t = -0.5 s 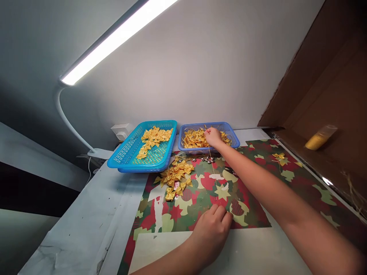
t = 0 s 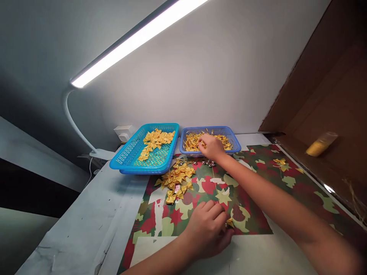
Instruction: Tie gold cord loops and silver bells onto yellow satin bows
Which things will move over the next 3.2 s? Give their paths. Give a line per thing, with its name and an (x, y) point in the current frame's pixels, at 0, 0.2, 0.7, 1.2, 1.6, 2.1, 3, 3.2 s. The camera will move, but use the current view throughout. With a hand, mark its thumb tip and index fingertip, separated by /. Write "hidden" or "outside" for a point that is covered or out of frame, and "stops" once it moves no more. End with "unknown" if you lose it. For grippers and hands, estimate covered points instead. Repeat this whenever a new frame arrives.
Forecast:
left hand: (230, 229)/(229, 221) (220, 220)/(220, 219) (211, 207)/(212, 211) (202, 206)/(207, 206) (202, 194)/(202, 203) (202, 192)/(202, 201) (198, 191)/(205, 187) (202, 192)/(206, 192)
right hand: (199, 144)/(198, 143) (188, 164)/(188, 158) (189, 163)/(189, 157) (206, 186)/(201, 192) (216, 195)/(215, 199) (218, 189)/(216, 191) (221, 190)/(213, 182) (218, 191)/(209, 185)

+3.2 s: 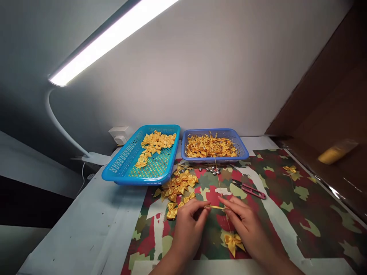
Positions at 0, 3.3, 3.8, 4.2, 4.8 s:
gold cord loop: (216, 207) hidden hidden hidden (220, 226)

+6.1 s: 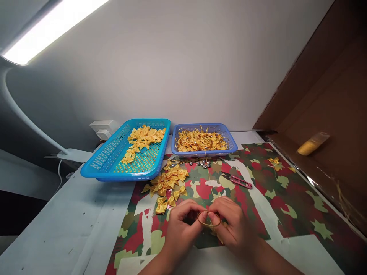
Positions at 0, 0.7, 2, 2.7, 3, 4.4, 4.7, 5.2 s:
gold cord loop: (209, 218) (211, 217) (211, 216) (216, 217) (219, 219) (218, 217) (211, 216) (211, 219)
left hand: (208, 212)/(208, 217) (210, 214)/(210, 215) (207, 217)/(209, 217) (207, 220)/(212, 221) (207, 220)/(213, 221) (206, 217)/(210, 217) stops

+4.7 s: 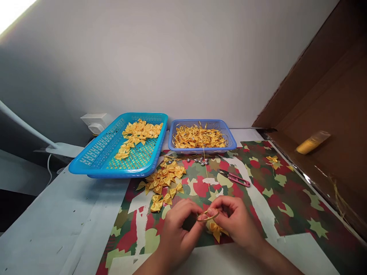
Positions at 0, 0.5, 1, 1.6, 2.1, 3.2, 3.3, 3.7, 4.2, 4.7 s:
left hand: (206, 214)/(203, 223) (203, 214)/(203, 222) (203, 212)/(204, 216) (203, 216)/(208, 217) (202, 216)/(208, 217) (203, 213)/(202, 222) (202, 213)/(202, 222) (202, 213)/(203, 219) stops

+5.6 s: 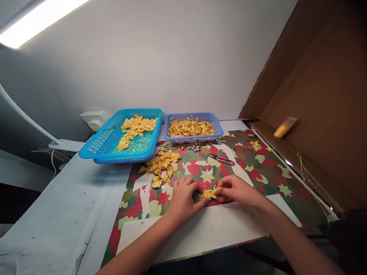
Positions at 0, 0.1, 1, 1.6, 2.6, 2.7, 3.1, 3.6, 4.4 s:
yellow satin bow: (209, 195) (209, 195) (199, 182) stops
gold cord loop: (211, 191) (211, 190) (199, 178) stops
left hand: (206, 197)/(201, 196) (205, 197)/(202, 196) (198, 178)/(194, 191) (199, 181)/(196, 187) (196, 180)/(198, 182) (196, 181)/(198, 182) (198, 180)/(197, 183) (198, 181)/(194, 185) (199, 181)/(200, 182)
right hand: (215, 192)/(219, 194) (214, 192)/(218, 194) (203, 179)/(206, 184) (203, 180)/(207, 184) (202, 178)/(204, 185) stops

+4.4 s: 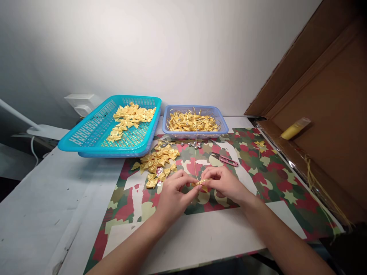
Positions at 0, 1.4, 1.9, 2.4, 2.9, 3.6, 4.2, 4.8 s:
yellow satin bow: (201, 186) (201, 185) (200, 185) (199, 187) (198, 187) (195, 184) stops
gold cord loop: (201, 183) (203, 182) (201, 182) (200, 182) (198, 183) (196, 178) (194, 183) (193, 182)
long thin gold thread: (196, 157) (195, 157) (195, 156) (195, 156) (195, 156) (193, 155) (205, 180) (233, 184)
left hand: (200, 184)/(201, 185) (205, 185)/(198, 188) (205, 183)/(197, 188) (203, 183)/(198, 188) (199, 185)/(196, 188) (196, 185)/(193, 191) (197, 185)/(192, 188) (196, 183)/(190, 186)
right hand: (202, 184)/(204, 189) (203, 185)/(205, 187) (201, 185)/(205, 187) (204, 184)/(206, 184) (206, 186)/(197, 189) (199, 179)/(200, 190) (212, 179)/(212, 192) (320, 176)/(315, 195)

